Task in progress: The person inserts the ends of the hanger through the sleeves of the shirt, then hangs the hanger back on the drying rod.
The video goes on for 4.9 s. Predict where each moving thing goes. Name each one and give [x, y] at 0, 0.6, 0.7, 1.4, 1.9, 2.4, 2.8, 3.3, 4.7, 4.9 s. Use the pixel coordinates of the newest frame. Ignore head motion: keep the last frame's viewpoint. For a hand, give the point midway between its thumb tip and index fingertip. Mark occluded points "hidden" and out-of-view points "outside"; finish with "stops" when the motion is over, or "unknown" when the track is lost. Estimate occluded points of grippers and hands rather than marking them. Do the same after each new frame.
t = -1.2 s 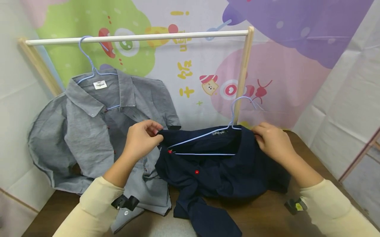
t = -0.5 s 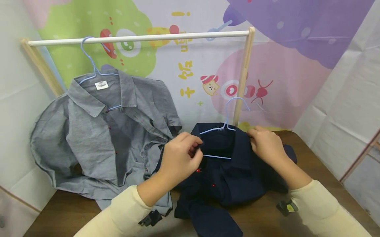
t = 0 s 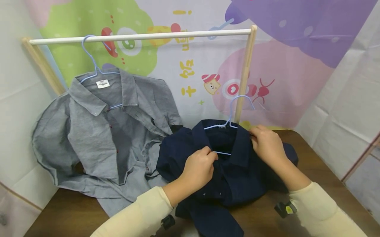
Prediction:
navy shirt with red buttons: [226, 171] [223, 171] [224, 171] [221, 170] [219, 170] [220, 172] [216, 173] [203, 168] [171, 158] [172, 156]
light blue wire hanger: [227, 132] [228, 131] [229, 131] [221, 131] [214, 129] [216, 129] [208, 129] [184, 118] [141, 103] [141, 100]
left hand: [210, 157] [194, 126] [193, 125] [194, 132] [186, 133] [173, 141] [163, 143] [143, 137] [102, 127] [101, 123]
right hand: [245, 134] [247, 134] [248, 134] [242, 134] [247, 134] [252, 133] [248, 133] [258, 123] [241, 99] [237, 97]

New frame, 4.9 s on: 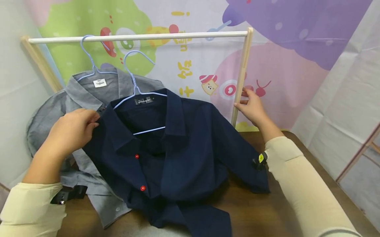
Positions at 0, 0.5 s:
light blue wire hanger: [140, 100] [145, 90]
left hand: [99, 123] [103, 110]

